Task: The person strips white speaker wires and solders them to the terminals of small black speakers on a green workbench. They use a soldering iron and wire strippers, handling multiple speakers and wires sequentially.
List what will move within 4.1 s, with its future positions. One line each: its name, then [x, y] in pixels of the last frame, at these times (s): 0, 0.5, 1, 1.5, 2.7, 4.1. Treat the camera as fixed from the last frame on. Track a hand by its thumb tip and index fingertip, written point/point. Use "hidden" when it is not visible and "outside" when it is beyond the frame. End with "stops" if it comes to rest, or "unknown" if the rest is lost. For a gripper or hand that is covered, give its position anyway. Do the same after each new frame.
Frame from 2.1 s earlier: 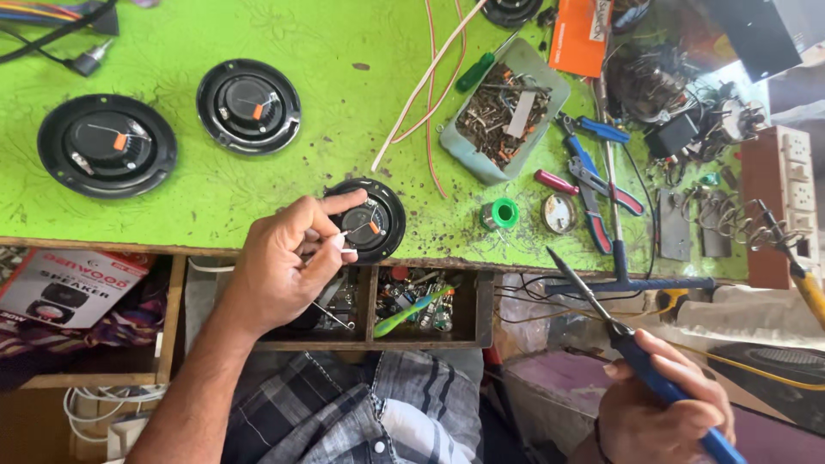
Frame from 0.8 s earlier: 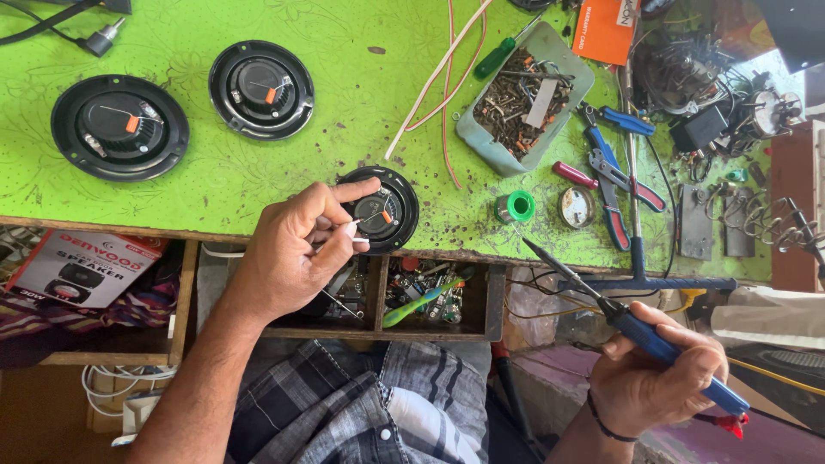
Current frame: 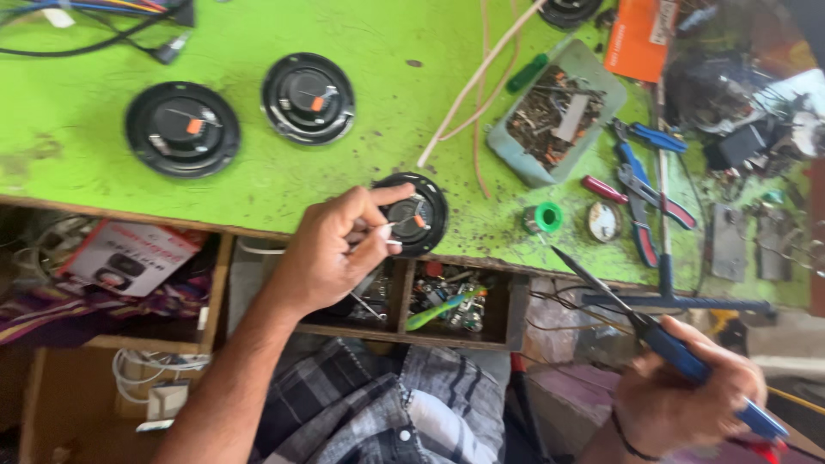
blue soldering iron: [660, 340] [547, 345] [513, 337] [512, 327] [516, 322] [517, 323]
right hand: [739, 375]/[707, 358] [567, 376]/[581, 361] [526, 363]/[534, 347] [526, 357]/[535, 337] [544, 352]/[547, 329] [542, 354]/[543, 330]

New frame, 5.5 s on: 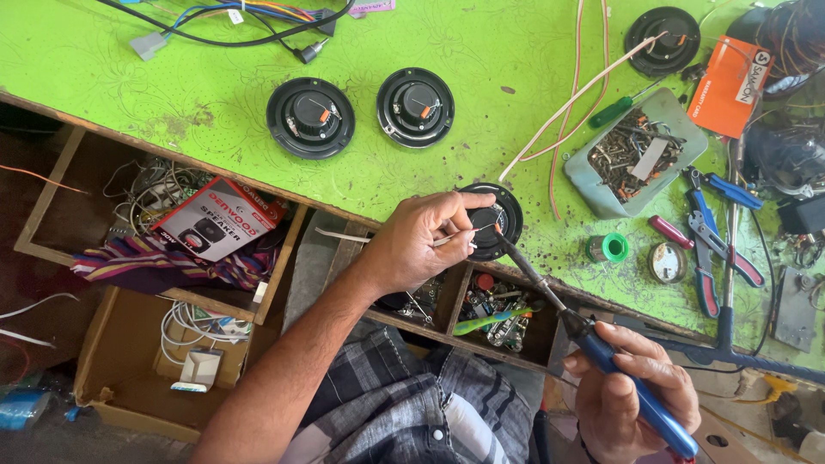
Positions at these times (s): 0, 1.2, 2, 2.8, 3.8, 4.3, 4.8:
blue soldering iron: [590, 343] [557, 219] [552, 221] outside outside outside hidden
yellow soldering iron: hidden hidden hidden outside outside outside [791, 421]
small black speaker: [487, 220] [487, 220] [482, 219] [459, 215] hidden hidden [495, 205]
left hand: [470, 238]/[459, 235] [467, 258]/[457, 248] [472, 257]/[470, 240] [452, 215]/[448, 191] unknown
right hand: [626, 381]/[625, 357] [477, 256]/[507, 222] [482, 250]/[504, 231] outside outside outside [688, 439]/[714, 435]

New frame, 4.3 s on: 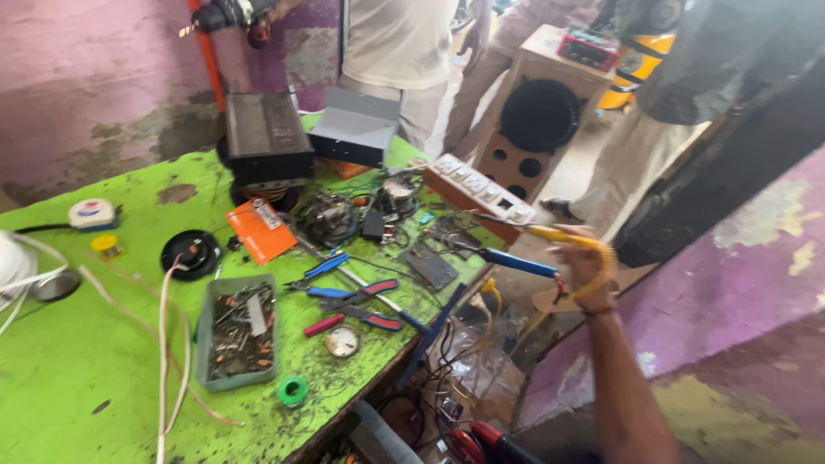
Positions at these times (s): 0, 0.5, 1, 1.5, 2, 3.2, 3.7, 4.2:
yellow soldering iron: [548, 233] [457, 346] outside outside outside outside outside outside
right hand: [561, 236]/[558, 216] [451, 422]/[454, 400] outside outside outside outside outside [360, 455]/[359, 443]

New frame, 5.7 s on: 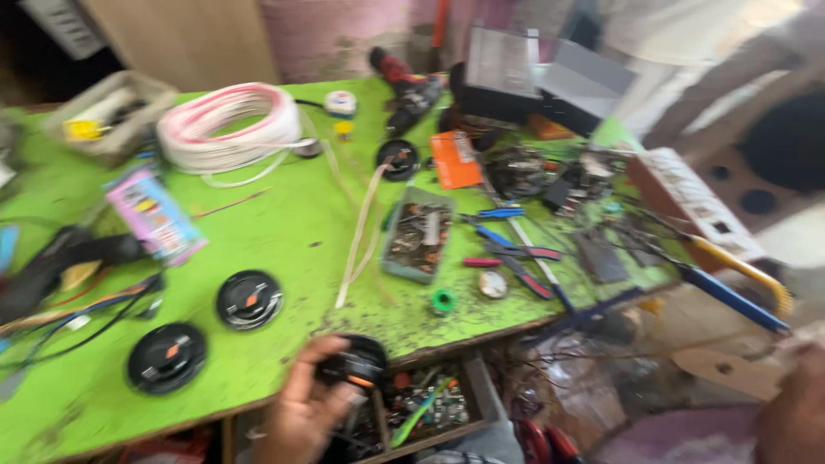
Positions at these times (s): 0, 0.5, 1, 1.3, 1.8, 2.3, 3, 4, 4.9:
small black speaker: [352, 363] [535, 369] [427, 150] [424, 177] stops
white speaker wire: hidden [466, 435] [356, 208] [383, 206] [383, 208] [354, 169] [359, 232] stops
white speaker wire: [360, 226] [360, 226] [360, 226] [367, 196] [371, 190] [347, 156] [419, 225] stops
white speaker wire: hidden hidden hidden hidden hidden [362, 193] [334, 171] [305, 272] [296, 244]
white speaker wire: [353, 209] [353, 209] [353, 209] [353, 209] [353, 209] [353, 209] [335, 218] [329, 207] [329, 207]
left hand: [359, 395]/[346, 350] [409, 412]/[407, 395] [363, 258]/[320, 234] [374, 240]/[354, 236] [371, 231]/[357, 228] [351, 173]/[335, 179] [337, 199]/[324, 204] [337, 360]/[349, 337] [342, 313]/[354, 299]
right hand: [740, 338]/[774, 314] [508, 402]/[536, 357] [390, 138]/[404, 142] [416, 158]/[444, 129] [462, 272]/[464, 266] [457, 273]/[458, 268] [457, 272]/[459, 268] [529, 259]/[537, 246] [496, 294]/[484, 287]

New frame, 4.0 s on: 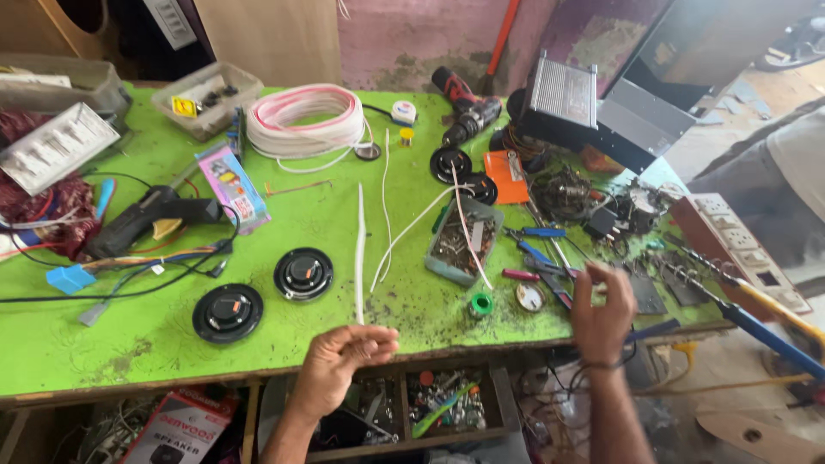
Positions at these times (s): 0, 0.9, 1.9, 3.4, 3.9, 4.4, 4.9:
white speaker wire: [361, 255] [356, 230] [348, 243] [337, 249] stops
red and black wire stripper: [557, 277] [556, 280] [413, 354] [417, 352] [416, 352] stops
left hand: [379, 341]/[391, 322] [387, 299]/[399, 289] [389, 311]/[408, 310] [393, 319]/[408, 322] [384, 307]/[403, 311] [388, 317]/[403, 320] [391, 322]/[405, 325]
right hand: [570, 277]/[579, 266] [535, 304]/[524, 297] [417, 387]/[401, 355] [421, 383]/[405, 351] [417, 387]/[400, 358] [415, 384]/[404, 366] [413, 388]/[397, 376]

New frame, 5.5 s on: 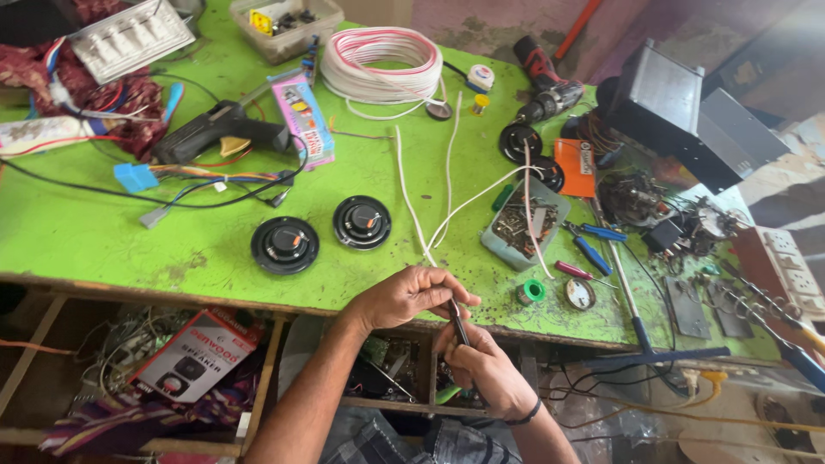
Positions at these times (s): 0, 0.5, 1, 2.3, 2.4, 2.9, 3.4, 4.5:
white speaker wire: [409, 206] [386, 186] [399, 189] [435, 188] [434, 188] [443, 196] stops
red and black wire stripper: [459, 327] [627, 266] [516, 298] [473, 295] [473, 296] [469, 301] [463, 290] [459, 295]
left hand: [452, 296]/[467, 299] [440, 273]/[446, 265] [434, 268]/[440, 259] [455, 287]/[454, 281] [454, 287]/[454, 282] [449, 285]/[453, 280] [438, 270]/[442, 269] [441, 276]/[442, 278]
right hand: [452, 353]/[440, 347] [603, 285]/[614, 274] [514, 303]/[515, 279] [476, 305]/[470, 282] [475, 306]/[472, 287] [465, 319]/[462, 306] [462, 305]/[462, 268] [456, 307]/[459, 286]

